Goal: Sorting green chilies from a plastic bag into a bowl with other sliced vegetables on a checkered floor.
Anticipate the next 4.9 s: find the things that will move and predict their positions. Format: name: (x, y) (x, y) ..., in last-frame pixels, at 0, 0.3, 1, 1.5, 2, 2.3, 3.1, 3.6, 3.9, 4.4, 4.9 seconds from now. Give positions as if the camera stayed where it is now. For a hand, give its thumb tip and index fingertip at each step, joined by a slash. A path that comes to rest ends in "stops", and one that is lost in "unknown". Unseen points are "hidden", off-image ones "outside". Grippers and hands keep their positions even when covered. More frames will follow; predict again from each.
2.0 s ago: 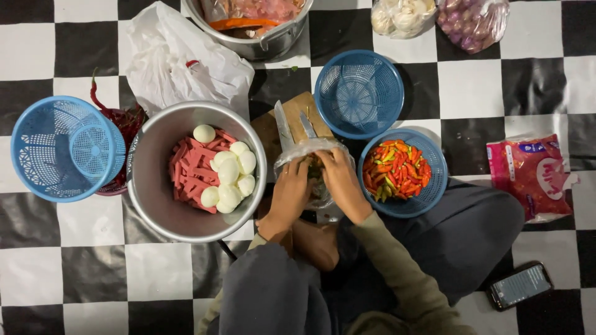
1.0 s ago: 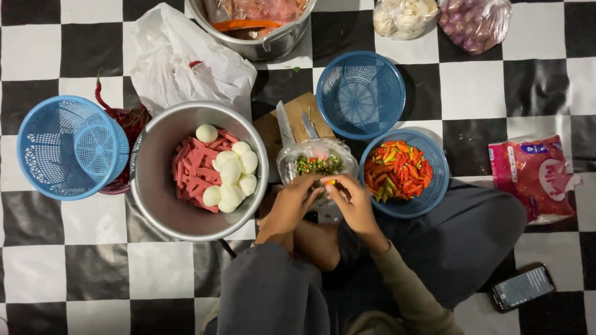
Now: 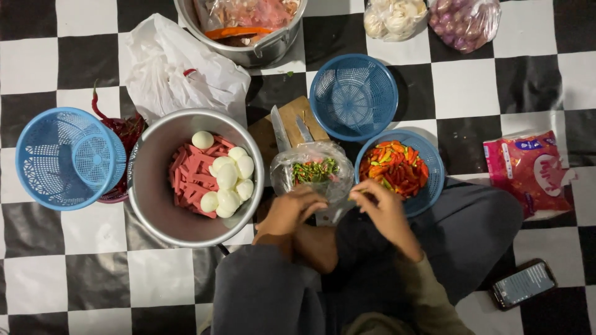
red-orange chili: hidden hidden hidden (319, 178) (332, 197) (341, 205) hidden hidden hidden hidden hidden
yellow-orange chili: hidden hidden hidden hidden hidden hidden hidden hidden (306, 152) (316, 168) (337, 197)
left hand: (324, 207)/(323, 207) (309, 187)/(303, 166) (299, 182)/(298, 162) (315, 187)/(311, 179) (325, 202)/(319, 205) (331, 208)/(327, 215) (306, 186)/(305, 171) (291, 179)/(292, 167) (291, 178)/(292, 170) (305, 185)/(307, 176) (328, 201)/(327, 211)
right hand: (354, 194)/(354, 194) (389, 172)/(392, 156) (317, 157)/(321, 158) (323, 177)/(325, 175) (334, 190)/(333, 190) (348, 196)/(343, 199) (397, 167)/(397, 162) (306, 146)/(312, 142) (309, 155)/(311, 150) (317, 175)/(315, 166) (343, 193)/(337, 191)

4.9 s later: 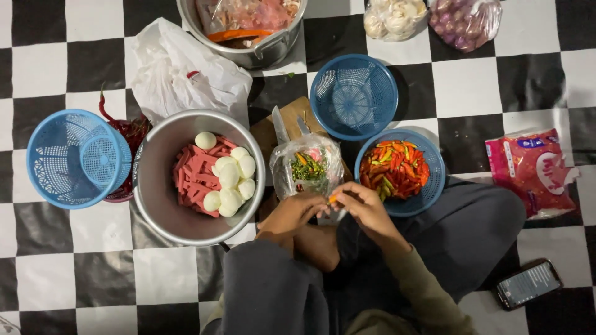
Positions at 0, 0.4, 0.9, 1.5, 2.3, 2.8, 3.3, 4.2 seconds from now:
yellow-orange chili: (332, 199) (336, 210) (372, 183) hidden hidden hidden hidden hidden
red-orange chili: hidden hidden hidden hidden (326, 169) (338, 200) hidden hidden
left hand: (323, 203)/(322, 212) (325, 217)/(337, 215) (308, 187)/(315, 184) (308, 167)/(301, 164) (317, 170)/(321, 160) (322, 197)/(326, 208) (298, 185)/(298, 174) (297, 184)/(295, 176)
right hand: (338, 194)/(333, 192) (341, 204)/(334, 204) (377, 182)/(372, 176) (409, 177)/(410, 171) (326, 173)/(324, 166) (343, 201)/(335, 199) (379, 168)/(382, 155) (302, 168)/(306, 155)

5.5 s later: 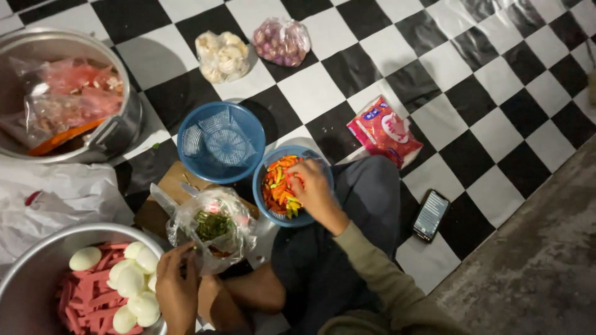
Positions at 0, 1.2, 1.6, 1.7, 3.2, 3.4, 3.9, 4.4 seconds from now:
clear plastic bag of chilies and stems: (212, 227) (200, 239) (208, 235) (208, 236) (199, 242) (202, 242) (193, 243) (193, 243)
orange chili: hidden hidden hidden hidden hidden (206, 242) (210, 237) (229, 224)
left hand: (197, 260)/(195, 246) (207, 268)/(211, 267) (215, 277)/(216, 275) (215, 281)/(217, 275) (223, 281)/(213, 271) (216, 280)/(207, 268) (213, 262)/(210, 255) (209, 252)/(211, 256)
right hand: (292, 181)/(289, 173) (196, 240)/(198, 240) (217, 247)/(208, 245) (219, 241)/(206, 242) (200, 245)/(210, 246) (208, 253)/(205, 244) (206, 251)/(207, 247) (216, 211)/(218, 211)

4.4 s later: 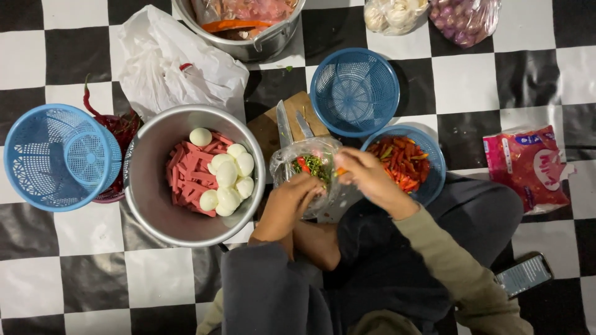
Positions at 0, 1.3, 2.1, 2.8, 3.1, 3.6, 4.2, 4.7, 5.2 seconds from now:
left hand: (320, 189)/(320, 194) (281, 172)/(282, 162) (311, 191)/(314, 197) (307, 198)/(297, 176) (333, 246)/(330, 230) (333, 234)/(330, 219) (312, 192)/(312, 186) (317, 187)/(314, 191) (317, 191)/(313, 196)
right hand: (338, 154)/(335, 154) (286, 187)/(288, 185) (310, 181)/(311, 175) (393, 152)/(400, 140) (324, 188)/(319, 186) (317, 190)/(328, 184) (319, 188)/(324, 186) (328, 198)/(330, 179) (334, 188)/(326, 171)

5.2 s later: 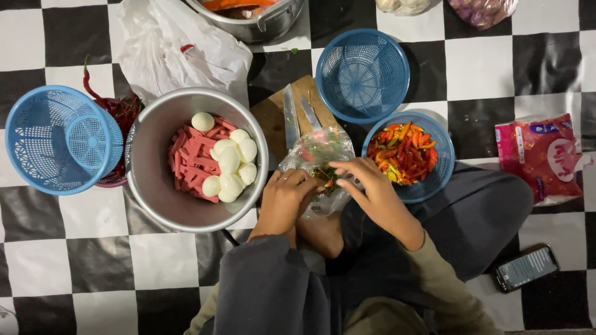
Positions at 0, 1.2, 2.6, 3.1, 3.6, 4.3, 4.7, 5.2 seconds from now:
clear plastic bag of chilies and stems: (319, 167) (321, 174) (313, 154) (321, 156) (322, 152) (319, 153) (321, 154) (321, 158)
bright red chili: hidden hidden hidden hidden hidden (337, 183) (354, 206) hidden
left hand: (320, 183)/(317, 189) (298, 171)/(304, 163) (311, 167)/(300, 145) (310, 168)/(309, 142) (300, 159)/(305, 148) (322, 186)/(326, 187) (341, 209)/(346, 219) (316, 173)/(317, 169)
right hand: (338, 181)/(330, 164) (374, 180)/(379, 163) (328, 161)/(336, 159) (337, 170)/(339, 157) (326, 169)/(327, 164) (337, 184)/(349, 185) (359, 210)/(370, 208) (376, 180)/(383, 180)

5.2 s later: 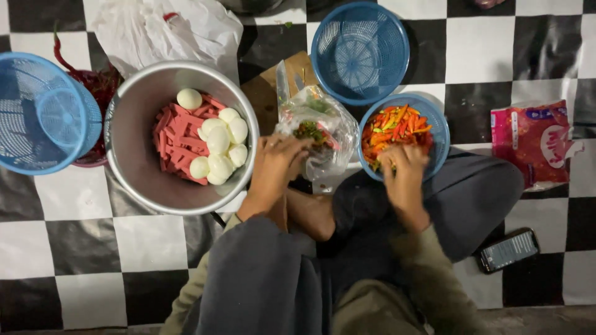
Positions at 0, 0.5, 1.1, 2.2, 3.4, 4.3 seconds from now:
clear plastic bag of chilies and stems: (317, 135) (307, 130) (309, 124) (309, 129) (310, 126) (313, 130)
orange chili: hidden hidden (326, 141) (375, 138) hidden hidden
left hand: (312, 151)/(313, 146) (291, 142)/(289, 122) (324, 148)/(313, 136) (306, 155)/(301, 146) (319, 155)/(322, 158) (307, 152)/(298, 134)
right hand: (372, 160)/(379, 160) (318, 142)/(318, 133) (327, 146)/(323, 136) (363, 137)/(363, 127) (337, 148)/(332, 145) (361, 134)/(360, 124)

